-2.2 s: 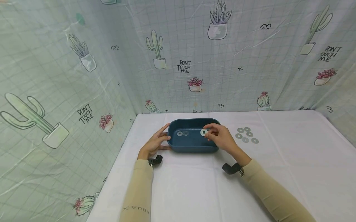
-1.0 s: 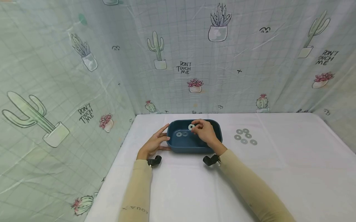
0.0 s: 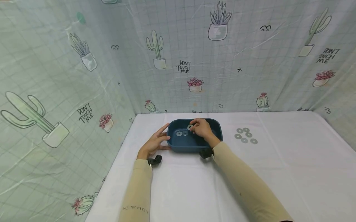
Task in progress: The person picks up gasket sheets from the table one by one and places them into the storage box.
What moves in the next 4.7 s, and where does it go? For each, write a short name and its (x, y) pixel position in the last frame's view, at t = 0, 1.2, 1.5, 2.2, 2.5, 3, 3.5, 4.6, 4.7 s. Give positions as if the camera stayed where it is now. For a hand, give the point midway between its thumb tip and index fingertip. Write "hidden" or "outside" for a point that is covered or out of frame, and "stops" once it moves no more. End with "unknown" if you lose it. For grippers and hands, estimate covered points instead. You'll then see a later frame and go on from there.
right hand: (190, 126) (192, 131) (192, 130) (212, 116) (234, 118) (249, 130) (253, 140) stops

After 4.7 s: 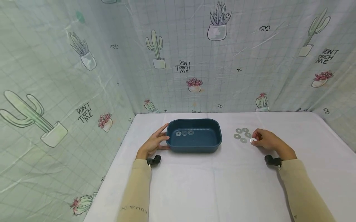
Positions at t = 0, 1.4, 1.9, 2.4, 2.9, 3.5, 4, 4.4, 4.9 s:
round silver metal gasket: (253, 140) (252, 137) (250, 130) (246, 128) (239, 124) (225, 127) (215, 130) (212, 134) (209, 133)
right hand: (252, 141) (251, 138) (250, 131) (245, 127) (239, 124) (225, 127) (215, 131) (211, 134) (208, 134)

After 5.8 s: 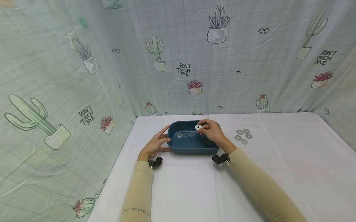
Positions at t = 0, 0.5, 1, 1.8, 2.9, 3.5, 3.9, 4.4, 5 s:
right hand: (197, 127) (198, 130) (199, 133) (199, 133) (202, 121) (247, 120) (251, 130) (250, 135) (249, 137)

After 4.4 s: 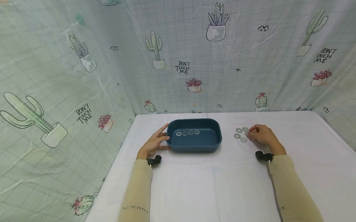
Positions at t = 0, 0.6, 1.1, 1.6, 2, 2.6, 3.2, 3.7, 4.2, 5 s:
round silver metal gasket: (248, 134) (247, 134) (247, 134) (248, 133) (248, 133) (249, 133) (250, 131) (250, 127) (248, 124) (240, 120)
right hand: (248, 134) (248, 135) (248, 135) (247, 134) (247, 134) (248, 133) (249, 131) (250, 127) (248, 124) (240, 120)

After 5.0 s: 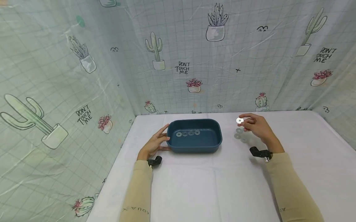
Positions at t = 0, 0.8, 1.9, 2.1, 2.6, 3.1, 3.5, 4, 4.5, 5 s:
round silver metal gasket: (240, 120) (226, 122) (209, 128) (208, 129) (207, 130) (206, 127) (205, 127) (203, 128) (203, 131) (203, 131)
right hand: (240, 120) (226, 121) (209, 127) (207, 129) (207, 129) (206, 126) (204, 126) (202, 127) (202, 129) (202, 130)

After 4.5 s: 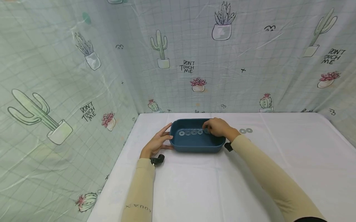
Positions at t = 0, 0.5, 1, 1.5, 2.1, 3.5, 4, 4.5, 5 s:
right hand: (206, 129) (205, 130) (205, 131) (204, 124) (240, 120) (249, 131) stops

